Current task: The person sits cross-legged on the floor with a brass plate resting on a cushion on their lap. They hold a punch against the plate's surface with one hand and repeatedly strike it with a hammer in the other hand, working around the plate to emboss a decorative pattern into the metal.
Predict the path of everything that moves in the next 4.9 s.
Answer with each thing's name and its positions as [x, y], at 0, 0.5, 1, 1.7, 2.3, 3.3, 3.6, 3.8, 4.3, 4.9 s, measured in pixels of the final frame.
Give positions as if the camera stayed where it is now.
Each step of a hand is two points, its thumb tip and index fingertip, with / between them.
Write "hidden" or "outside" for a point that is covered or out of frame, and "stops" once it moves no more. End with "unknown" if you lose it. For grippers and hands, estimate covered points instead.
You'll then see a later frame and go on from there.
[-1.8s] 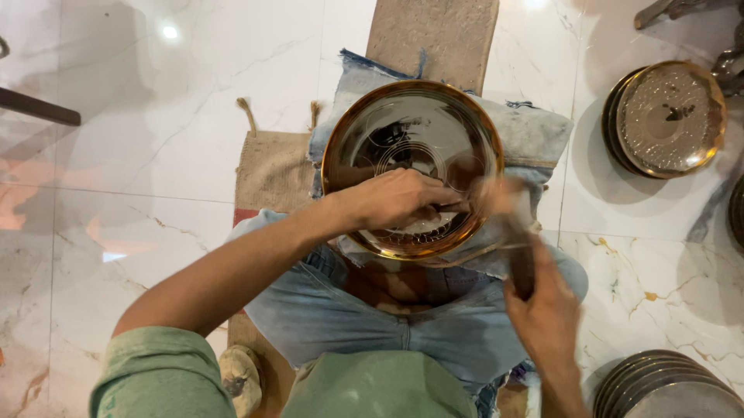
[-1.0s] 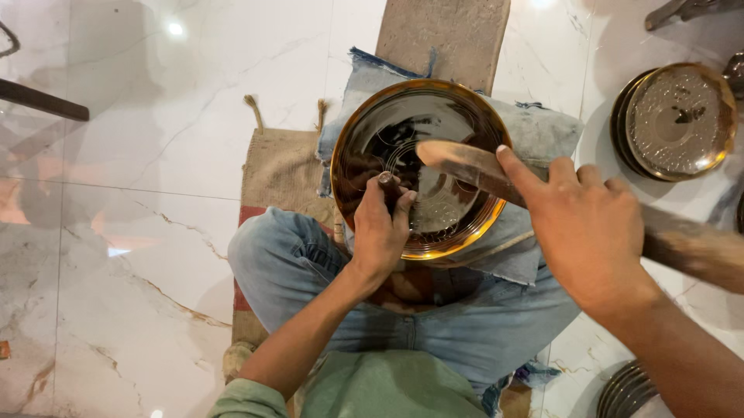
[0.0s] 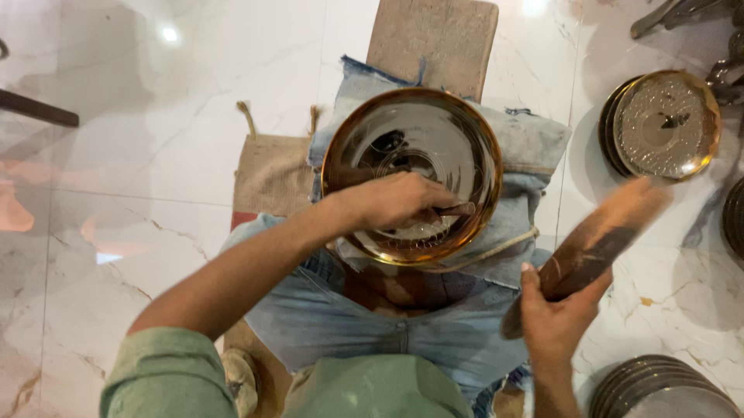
shiny brass plate with gold rim: [412, 176] [412, 176] [412, 176] [412, 176] [412, 176] [412, 176] [413, 172] [410, 166] [413, 157] [413, 157]
long wooden mallet stick: [585, 253] [575, 266] [544, 190] [562, 219] [530, 190] [565, 223] [572, 325] [569, 328] [577, 344] [578, 348]
small metal punch: [456, 210] [459, 211] [421, 179] [387, 181] [413, 175] [341, 164] [309, 178] [311, 172] [501, 346] [544, 401]
left hand: [433, 222]/[465, 202] [436, 220]/[469, 204] [413, 205]/[428, 171] [401, 194]/[389, 175] [416, 199]/[421, 172] [366, 165]/[361, 149] [323, 179]/[319, 169] [328, 173]/[322, 170] [492, 360]/[509, 347] [528, 393]/[525, 386]
right hand: [513, 271]/[558, 238] [519, 272]/[580, 252] [534, 224]/[535, 162] [537, 213]/[493, 153] [530, 230]/[512, 155] [544, 242]/[586, 197] [541, 312]/[578, 315] [537, 314]/[569, 315] [549, 319]/[572, 318] [542, 333]/[564, 316]

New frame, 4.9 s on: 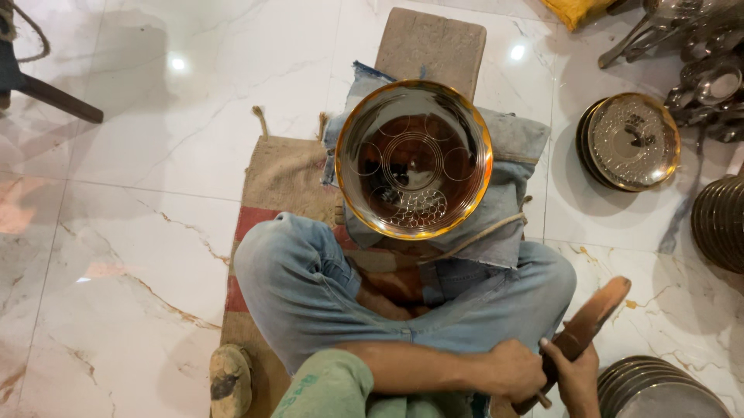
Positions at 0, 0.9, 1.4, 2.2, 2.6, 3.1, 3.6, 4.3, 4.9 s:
shiny brass plate with gold rim: [413, 160] [427, 169] [425, 176] [431, 163] stops
long wooden mallet stick: [570, 341] [511, 206] [534, 225] [579, 239] [547, 279] [537, 250] [532, 249] [543, 248] [567, 199]
small metal punch: [541, 398] [347, 192] [321, 161] [338, 177] [456, 182] [462, 195] [464, 196] [456, 199] [399, 199]
left hand: [525, 391]/[521, 385] [354, 196]/[349, 186] [334, 151]/[324, 157] [361, 191]/[378, 170] [444, 204]/[468, 174] [442, 204]/[475, 186] [442, 208]/[473, 189] [441, 218]/[467, 191] [411, 202]/[401, 196]
right hand: [535, 327]/[555, 312] [482, 211]/[509, 197] [505, 222]/[524, 216] [532, 240]/[571, 227] [511, 293]/[564, 270] [516, 267]/[557, 237] [513, 267]/[551, 227] [523, 268]/[573, 231] [528, 204]/[483, 145]

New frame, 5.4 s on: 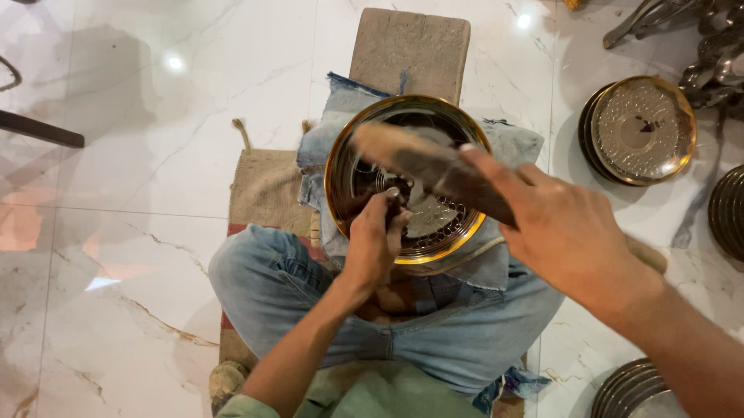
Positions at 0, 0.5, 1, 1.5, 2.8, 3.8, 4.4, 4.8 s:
long wooden mallet stick: [506, 197] [539, 295] [525, 283] [540, 195] [537, 195] [536, 248] [597, 245] [546, 231]
small metal punch: [393, 201] [449, 204] [458, 222] [423, 196] [384, 218] [442, 209] [443, 209] [430, 211]
left hand: [406, 213]/[395, 195] [437, 222]/[463, 194] [436, 232]/[465, 215] [420, 211]/[426, 185] [401, 210]/[386, 194] [434, 226]/[454, 204] [428, 231]/[452, 199] [422, 226]/[444, 199]
right hand: [520, 224]/[471, 157] [506, 308]/[558, 275] [504, 284]/[564, 266] [520, 223]/[529, 158] [481, 186]/[411, 144] [521, 274]/[551, 225] [532, 257]/[591, 230] [515, 260]/[544, 206]

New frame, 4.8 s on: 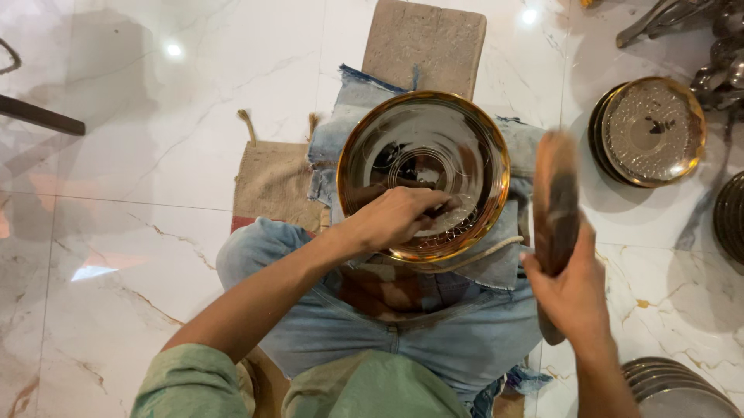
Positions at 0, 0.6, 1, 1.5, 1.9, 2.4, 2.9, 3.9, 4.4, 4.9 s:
long wooden mallet stick: [556, 232] [482, 177] [493, 162] [506, 178] [546, 249] [536, 315] [551, 293] [559, 204] [505, 202] [562, 195]
small metal punch: [439, 209] [386, 209] [387, 209] [409, 199] [450, 210] [461, 243] [459, 218] [395, 201] [387, 219] [392, 215]
left hand: [430, 224]/[453, 197] [405, 217]/[390, 210] [407, 213]/[391, 203] [419, 213]/[411, 197] [443, 229]/[459, 209] [435, 253]/[462, 243] [440, 230]/[469, 214] [401, 212]/[393, 204] [405, 215]/[386, 199] [412, 211]/[394, 204]
right hand: [523, 260]/[554, 207] [492, 199]/[435, 146] [498, 188]/[467, 112] [532, 213]/[488, 144] [534, 264]/[578, 217] [490, 318]/[539, 298] [513, 299]/[576, 277] [517, 196]/[462, 147] [507, 206]/[437, 167] [515, 192]/[450, 149]

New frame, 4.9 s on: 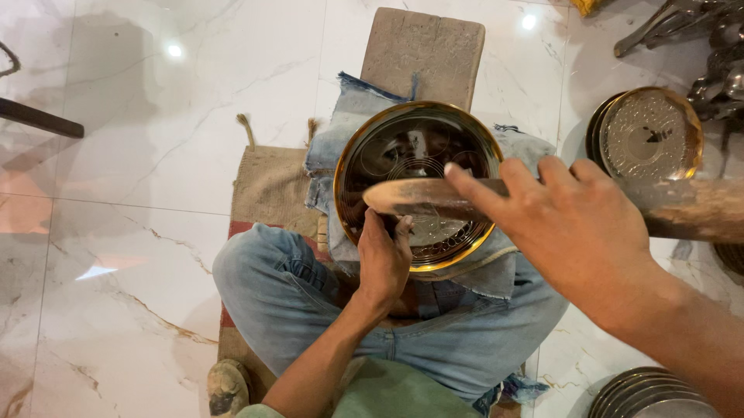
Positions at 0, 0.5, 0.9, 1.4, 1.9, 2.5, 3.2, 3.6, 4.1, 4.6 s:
long wooden mallet stick: [558, 206] [512, 186] [562, 264] [538, 316] [546, 288] [529, 184] [516, 281] [535, 281] [538, 199] [541, 213]
small metal punch: [389, 222] [414, 203] [448, 213] [465, 246] [438, 190] [415, 185] [461, 224] [455, 203] [434, 189] [384, 206]
left hand: [409, 217]/[392, 210] [422, 217]/[416, 201] [445, 231]/[457, 211] [441, 256]/[467, 245] [434, 208]/[445, 175] [422, 204]/[419, 173] [435, 230]/[467, 216] [430, 221]/[461, 195] [430, 207]/[438, 179] [401, 206]/[388, 198]
right hand: [511, 201]/[447, 157] [532, 221]/[496, 158] [542, 263]/[570, 212] [498, 314]/[551, 295] [512, 305]/[554, 281] [537, 220]/[527, 156] [504, 296]/[545, 271] [503, 296]/[562, 270] [531, 236]/[546, 179] [503, 208]/[447, 150]

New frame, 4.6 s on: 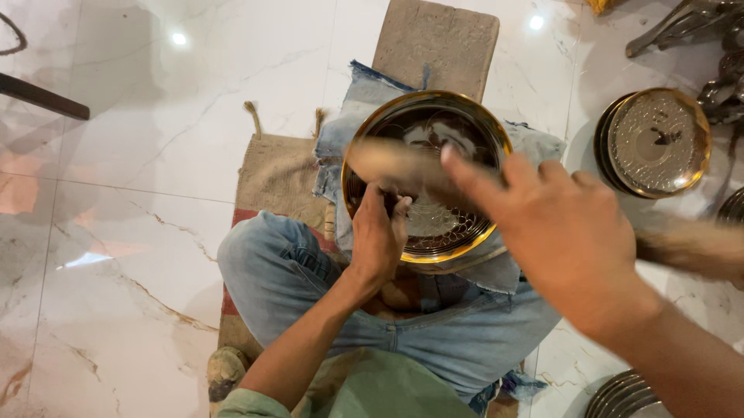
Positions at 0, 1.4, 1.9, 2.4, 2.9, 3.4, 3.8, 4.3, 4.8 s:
long wooden mallet stick: [552, 209] [527, 283] [535, 232] [553, 204] [558, 207] [527, 250] [507, 293] [570, 237] [518, 191]
small metal punch: [391, 199] [458, 201] [440, 192] [391, 196] [399, 196] [444, 209] [457, 221] [442, 191] [413, 185]
left hand: [408, 199]/[396, 190] [432, 221]/[465, 193] [426, 208]/[447, 186] [405, 200]/[389, 197] [408, 204]/[400, 186] [430, 225]/[452, 204] [442, 235]/[460, 222] [424, 211]/[448, 186] [414, 205]/[416, 177]
right hand: [513, 203]/[459, 142] [498, 298]/[555, 268] [522, 256]/[552, 210] [513, 195]/[456, 139] [525, 217]/[485, 152] [516, 267]/[566, 226] [492, 307]/[533, 276] [519, 256]/[584, 222] [525, 228]/[517, 164]

